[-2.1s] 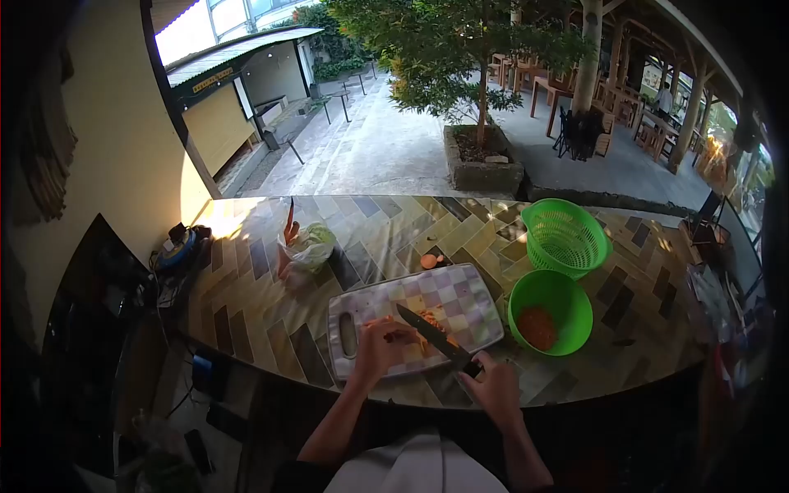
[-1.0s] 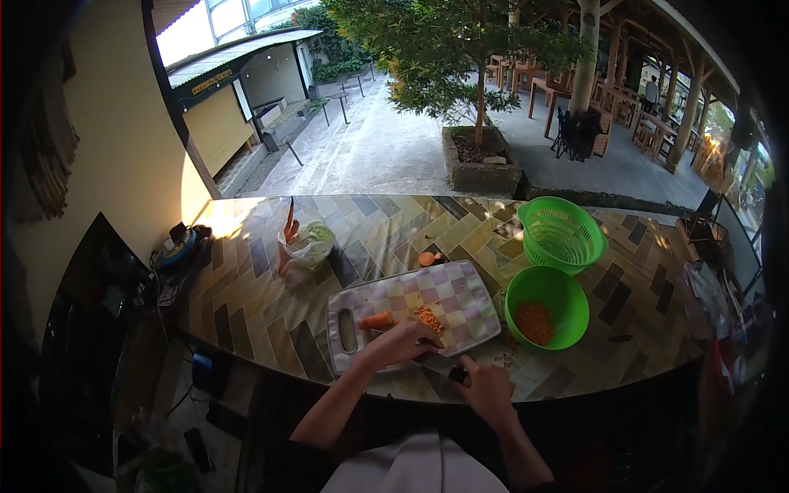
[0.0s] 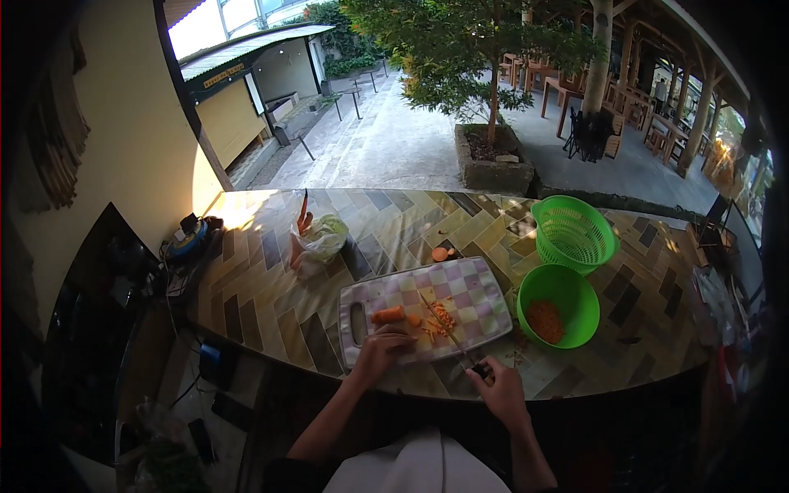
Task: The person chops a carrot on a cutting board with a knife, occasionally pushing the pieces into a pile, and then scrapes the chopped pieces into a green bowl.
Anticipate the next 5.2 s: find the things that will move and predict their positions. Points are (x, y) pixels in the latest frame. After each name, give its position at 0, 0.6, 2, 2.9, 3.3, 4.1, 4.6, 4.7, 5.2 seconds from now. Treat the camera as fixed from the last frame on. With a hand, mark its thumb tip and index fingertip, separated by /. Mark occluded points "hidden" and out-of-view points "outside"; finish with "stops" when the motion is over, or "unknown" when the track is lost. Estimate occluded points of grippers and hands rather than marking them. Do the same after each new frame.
kitchen knife: (457, 344) (465, 350) (455, 350) (443, 369) (440, 369) (436, 367) (441, 371) stops
left hand: (409, 349)/(414, 338) (417, 332)/(420, 328) (404, 339)/(408, 327) (406, 350)/(405, 339) (402, 352)/(403, 339) stops
right hand: (467, 374)/(481, 370) (474, 379)/(487, 376) (471, 381)/(483, 379) (460, 392)/(474, 391) (455, 393)/(469, 390) (450, 395)/(462, 392) (462, 399)/(474, 398) stops

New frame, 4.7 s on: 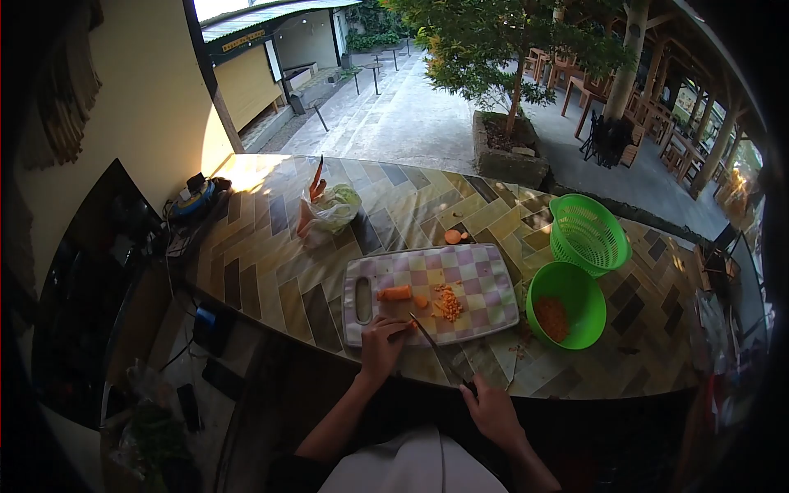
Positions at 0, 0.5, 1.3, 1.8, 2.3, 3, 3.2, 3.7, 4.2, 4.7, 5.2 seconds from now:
kitchen knife: (445, 357) (442, 361) (440, 356) (437, 352) (438, 343) (436, 352) (429, 345) (431, 349) (425, 344) (448, 339) (462, 356)
left hand: (407, 331)/(408, 322) (404, 331)/(407, 322) (408, 325)/(395, 322) (399, 329)/(397, 326) (405, 327)/(395, 327) (397, 332)/(398, 326) (398, 331)/(398, 328) (399, 331)/(397, 327) (400, 335)/(396, 328) (413, 327)/(406, 319) (428, 317)/(429, 309)
right hand: (462, 389)/(473, 388) (460, 389)/(474, 386) (461, 385)/(473, 382) (459, 383)/(472, 379) (455, 367)/(468, 365) (453, 378)/(467, 375) (448, 373)/(462, 371) (451, 376)/(464, 374) (443, 372)/(457, 366) (475, 379)/(486, 369) (482, 390)/(493, 376)

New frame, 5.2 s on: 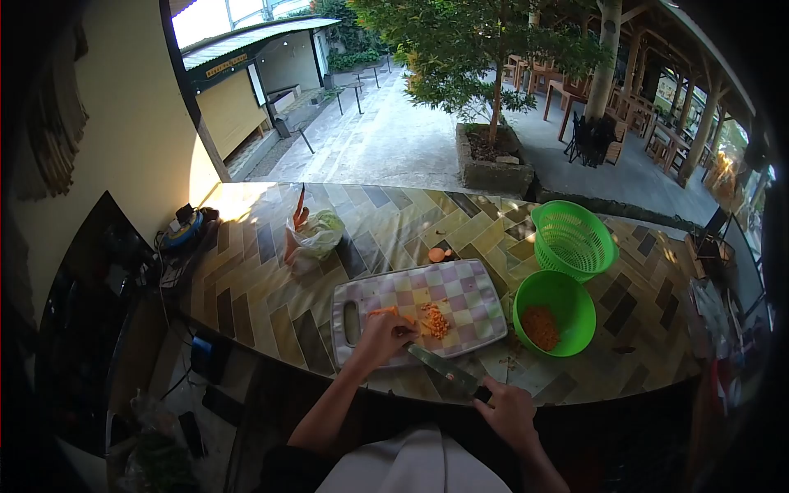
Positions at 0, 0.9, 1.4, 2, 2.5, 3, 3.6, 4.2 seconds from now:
kitchen knife: (451, 372) (474, 358) (477, 356) (477, 359) (478, 360) (479, 362) (479, 365) (426, 375)
left hand: (415, 336)/(415, 329) (421, 330)/(419, 325) (427, 332)/(430, 331) (428, 332)/(429, 326) (428, 337)/(427, 329) (423, 328)/(422, 327) (425, 330)/(425, 328) (380, 333)/(384, 324)
right hand: (474, 404)/(484, 389) (487, 395)/(502, 391) (492, 396)/(506, 394) (490, 401)/(504, 398) (492, 403)/(508, 401) (494, 404)/(509, 401) (493, 406)/(504, 403) (445, 403)/(458, 403)

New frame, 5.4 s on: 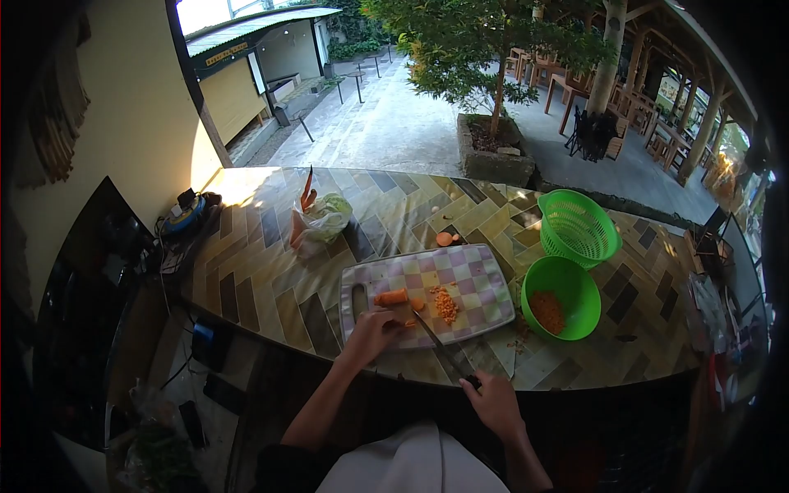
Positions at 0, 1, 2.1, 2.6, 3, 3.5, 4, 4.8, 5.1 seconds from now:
kitchen knife: (446, 352) (439, 353) (439, 355) (435, 348) (434, 350) (433, 351) (433, 346) (437, 348) (460, 342)
left hand: (399, 329)/(402, 320) (402, 327)/(406, 318) (404, 333)/(405, 326) (405, 326)/(389, 319) (400, 327)/(394, 324) (395, 329)/(395, 326) (399, 329)/(396, 330) (401, 329)/(396, 329) (421, 319)/(419, 313)

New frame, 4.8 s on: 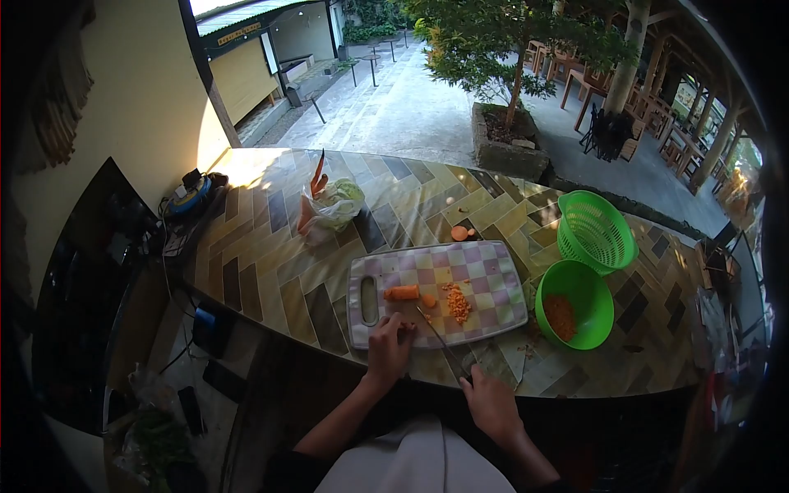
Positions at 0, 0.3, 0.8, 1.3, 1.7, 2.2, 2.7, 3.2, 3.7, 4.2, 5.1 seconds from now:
kitchen knife: (448, 350) (472, 345) (461, 351) (468, 348) (475, 353) (479, 357) (465, 341) (435, 357) stops
round carrot slice: (428, 299) (428, 299) (428, 299) (431, 289) (433, 294) (436, 300) (405, 323) stops
left hand: (412, 328)/(406, 327) (433, 319)/(431, 312) (423, 305)/(431, 296) (429, 290)/(429, 286) (449, 327)/(450, 312) (442, 308)/(436, 299) (406, 324)/(402, 319) (403, 336)/(405, 325) stops
right hand: (462, 382)/(474, 382) (483, 378)/(496, 381) (478, 387)/(490, 386) (487, 387)/(500, 378) (490, 386)/(505, 377) (500, 389)/(512, 381) (480, 372)/(489, 377) (453, 390)/(464, 393) (449, 392)/(460, 397) (451, 396)/(464, 400) (442, 389)/(458, 393)

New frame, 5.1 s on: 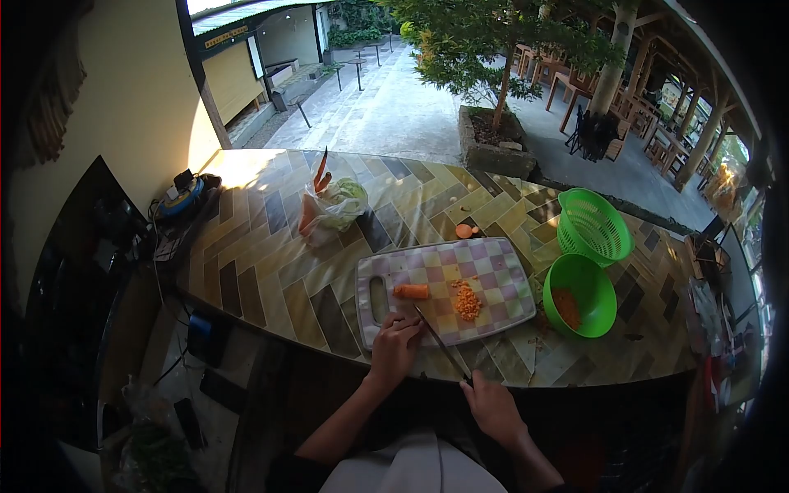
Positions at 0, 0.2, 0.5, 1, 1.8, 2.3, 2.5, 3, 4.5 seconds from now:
kitchen knife: (448, 350) (447, 348) (444, 342) (442, 347) (442, 353) (444, 351) (438, 347) (439, 346) (433, 339)
right hand: (462, 385)/(476, 388) (460, 380)/(474, 381) (457, 373)/(471, 374) (455, 379)/(469, 380) (457, 380)/(471, 378) (459, 380)/(472, 380) (450, 373)/(464, 371) (454, 377)/(467, 376) (447, 369)/(460, 367)

